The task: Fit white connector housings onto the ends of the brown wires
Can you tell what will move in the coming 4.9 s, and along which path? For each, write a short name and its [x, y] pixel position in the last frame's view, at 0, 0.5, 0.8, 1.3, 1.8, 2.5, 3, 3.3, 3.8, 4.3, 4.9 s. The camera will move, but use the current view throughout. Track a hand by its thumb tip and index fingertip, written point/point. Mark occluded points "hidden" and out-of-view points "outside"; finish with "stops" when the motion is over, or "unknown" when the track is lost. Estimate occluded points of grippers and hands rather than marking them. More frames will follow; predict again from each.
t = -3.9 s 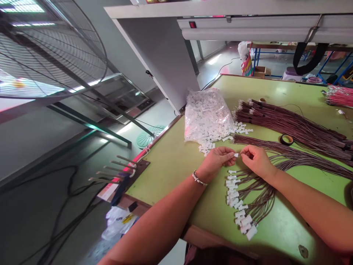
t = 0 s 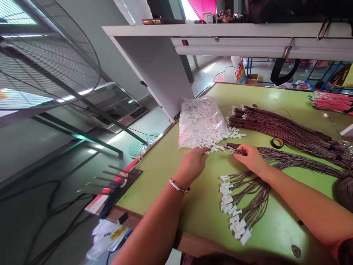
white connector housing: [207, 152] [216, 155] [224, 158] [223, 160] [220, 156] [223, 157] [228, 160] [230, 158] stops
left hand: [207, 156]/[212, 153] [219, 154]/[220, 151] [228, 159]/[228, 159] [226, 157]/[227, 158] [224, 160]/[225, 152] [228, 160]/[227, 155] [231, 160]/[231, 158] [231, 158]/[231, 156] [232, 159]/[232, 158] [231, 156]/[231, 159] [230, 154]/[229, 158]

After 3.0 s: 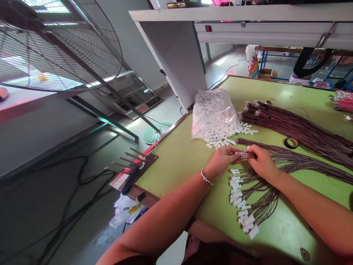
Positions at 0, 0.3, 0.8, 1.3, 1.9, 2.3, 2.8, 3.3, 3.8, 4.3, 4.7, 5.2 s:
white connector housing: [240, 155] [242, 153] [242, 153] [242, 151] [242, 151] [241, 152] [243, 153] [249, 149] hidden hidden hidden hidden
small bunch of brown wires: [282, 156] [283, 156] [282, 156] [283, 156] [284, 156] [283, 156] [283, 156] [292, 157] [294, 156] [284, 155] stops
left hand: [244, 155]/[242, 153] [243, 153]/[243, 151] [245, 154]/[243, 153] [243, 151]/[242, 154] [243, 149]/[240, 152] [243, 149]/[239, 153] [244, 150]/[240, 155] [249, 163]/[244, 165] [247, 150]/[248, 151] [242, 152]/[241, 152] [240, 152]/[239, 149] [237, 148]/[238, 147]
right hand: [248, 156]/[246, 157] [248, 155]/[247, 156] [248, 156]/[247, 157] [248, 155]/[247, 157] [249, 155]/[250, 158] [248, 157]/[247, 161] [245, 156]/[245, 160] [254, 143]/[253, 144] [253, 144]/[256, 151] [249, 151]/[251, 155] stops

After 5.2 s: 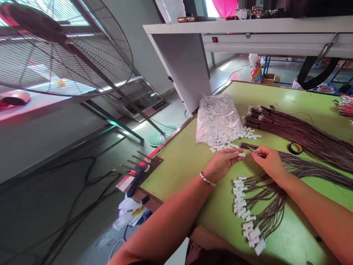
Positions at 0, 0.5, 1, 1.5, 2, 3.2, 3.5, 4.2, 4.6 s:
left hand: [241, 153]/[242, 152] [241, 156]/[240, 153] [243, 157]/[241, 153] [245, 162]/[245, 165] [249, 159]/[248, 153] [248, 158]/[244, 157] [248, 159]/[244, 158] [249, 163]/[248, 160] [248, 160]/[248, 153]

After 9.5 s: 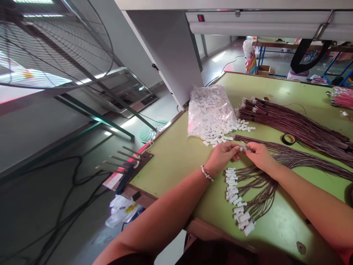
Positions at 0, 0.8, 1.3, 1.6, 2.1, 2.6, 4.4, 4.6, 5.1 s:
left hand: [241, 148]/[242, 151] [240, 151]/[241, 149] [239, 148]/[237, 156] [238, 147]/[235, 157] [237, 151]/[234, 158] [237, 152]/[233, 159] [238, 150]/[238, 152] [238, 151]/[237, 158] [236, 153]/[235, 160]

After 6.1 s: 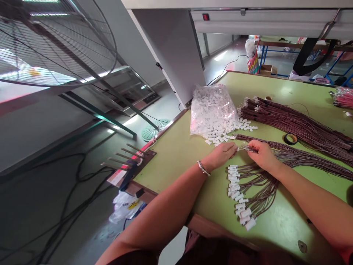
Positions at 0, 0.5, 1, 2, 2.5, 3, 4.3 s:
left hand: [236, 145]/[232, 154] [238, 146]/[233, 156] [239, 147]/[232, 157] [241, 150]/[236, 157] [240, 151]/[241, 154] [238, 154]/[242, 157] [239, 145]/[234, 157]

